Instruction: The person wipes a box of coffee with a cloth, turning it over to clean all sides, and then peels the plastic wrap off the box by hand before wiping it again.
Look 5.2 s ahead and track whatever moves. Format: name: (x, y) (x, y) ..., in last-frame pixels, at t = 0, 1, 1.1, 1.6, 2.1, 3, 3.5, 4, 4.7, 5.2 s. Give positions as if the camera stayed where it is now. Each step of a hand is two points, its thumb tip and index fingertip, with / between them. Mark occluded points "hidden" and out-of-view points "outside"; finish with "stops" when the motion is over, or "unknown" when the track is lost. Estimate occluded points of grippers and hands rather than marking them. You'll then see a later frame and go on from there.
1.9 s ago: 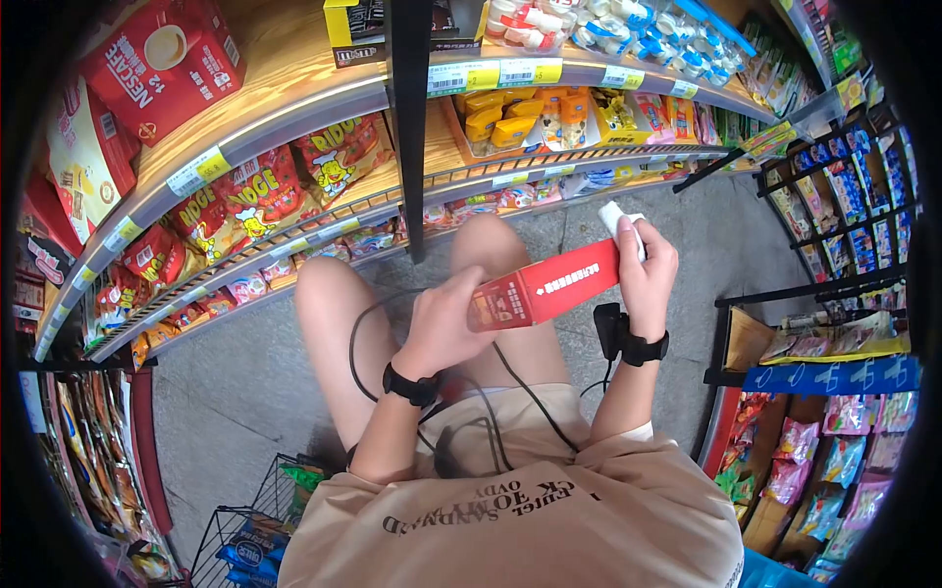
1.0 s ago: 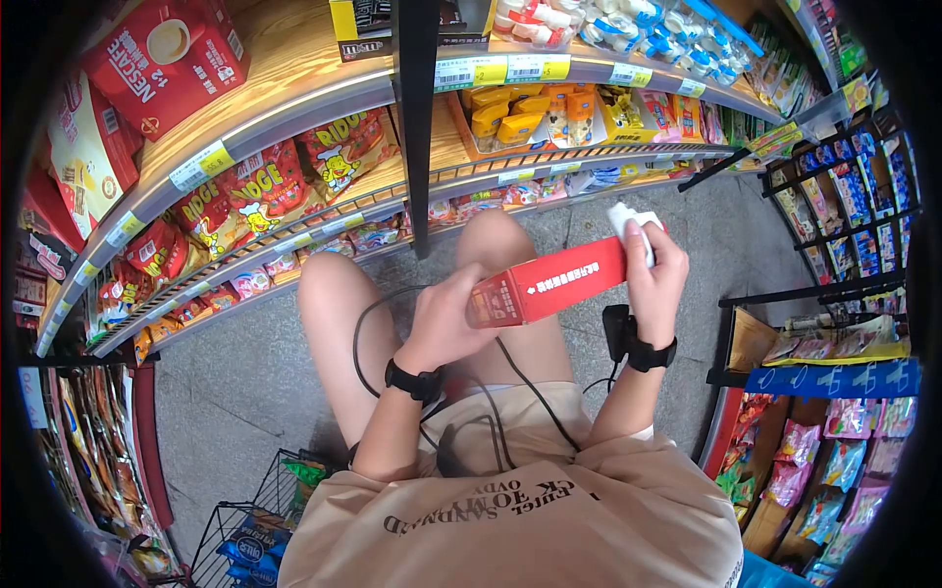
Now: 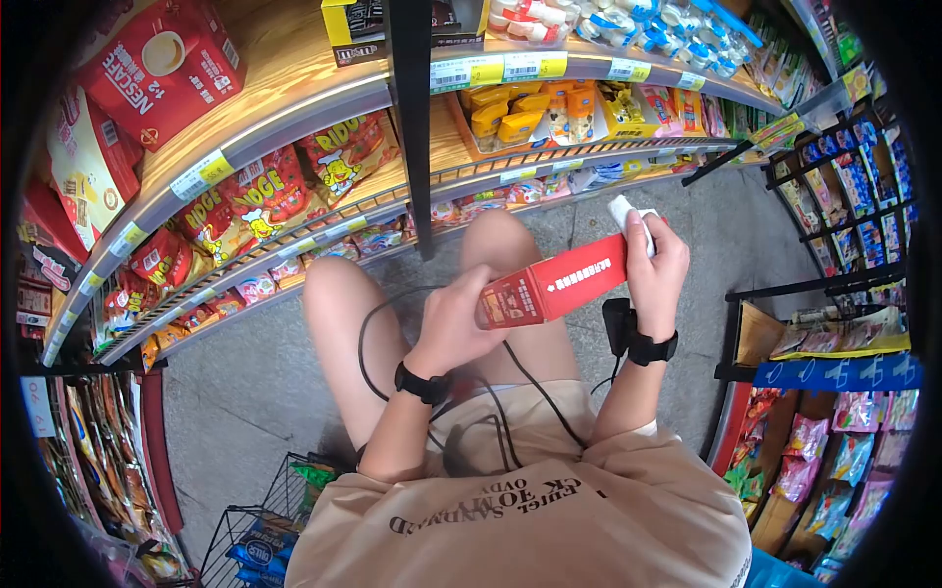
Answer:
red Nescafe coffee box: (568, 278) (566, 280) (570, 276) (568, 269) (577, 261) (566, 275) (577, 261) (569, 274) (580, 262) (563, 272)
white cloth: (630, 218) (635, 223) (619, 225) (596, 224) (559, 237) (590, 231) (549, 236) (601, 226) (558, 237) (573, 233)
right hand: (631, 215)/(631, 238) (636, 221)/(637, 242) (610, 230)/(615, 249) (588, 231)/(598, 250) (543, 257)/(563, 275) (576, 243)/(588, 264) (540, 256)/(563, 278) (592, 231)/(602, 259) (542, 257)/(559, 280) (561, 247)/(575, 269)

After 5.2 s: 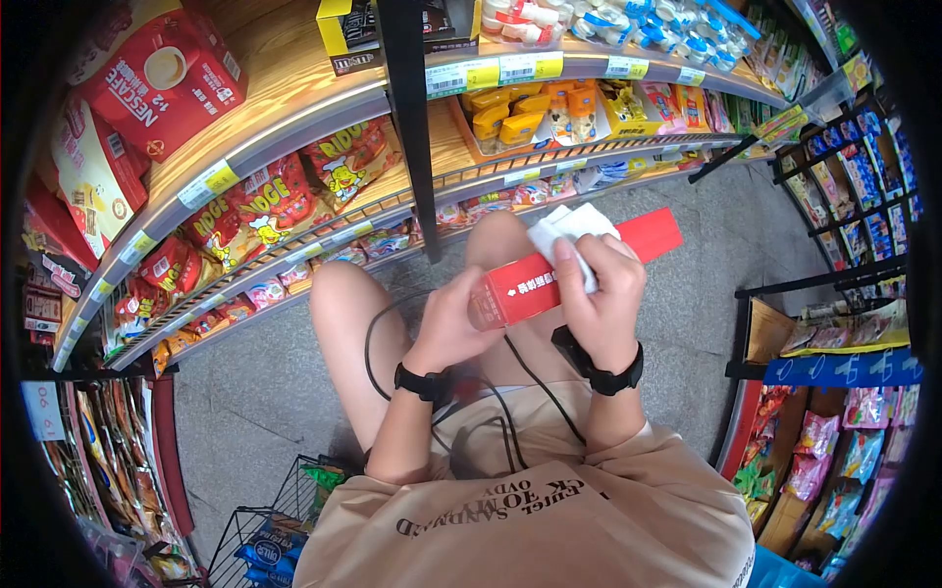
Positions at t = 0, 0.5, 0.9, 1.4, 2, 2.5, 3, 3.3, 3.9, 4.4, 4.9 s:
red Nescafe coffee box: (565, 272) (571, 277) (587, 255) (567, 271) (552, 241) (550, 229) (539, 226) (523, 229) (517, 226) (528, 239) (513, 245)
white cloth: (571, 232) (614, 219) (530, 248) (633, 211) (630, 217) (523, 254) (480, 314) (577, 233) (553, 249) (641, 221) (632, 261)
left hand: (508, 322)/(491, 285) (515, 324)/(501, 280) (513, 325)/(494, 286) (509, 323)/(496, 274) (511, 317)/(490, 262) (501, 312)/(483, 257) (502, 310)/(481, 255) (497, 303)/(476, 253) (489, 285)/(470, 249) (483, 297)/(467, 259) (409, 284)/(434, 260)
right hand: (559, 247)/(574, 268) (610, 222)/(618, 247) (519, 276)/(540, 292) (634, 214)/(636, 234) (615, 224)/(604, 237) (513, 265)/(519, 272) (479, 315)/(474, 312) (580, 223)/(577, 214) (548, 254)/(549, 252) (640, 229)/(634, 221) (652, 321)/(648, 301)

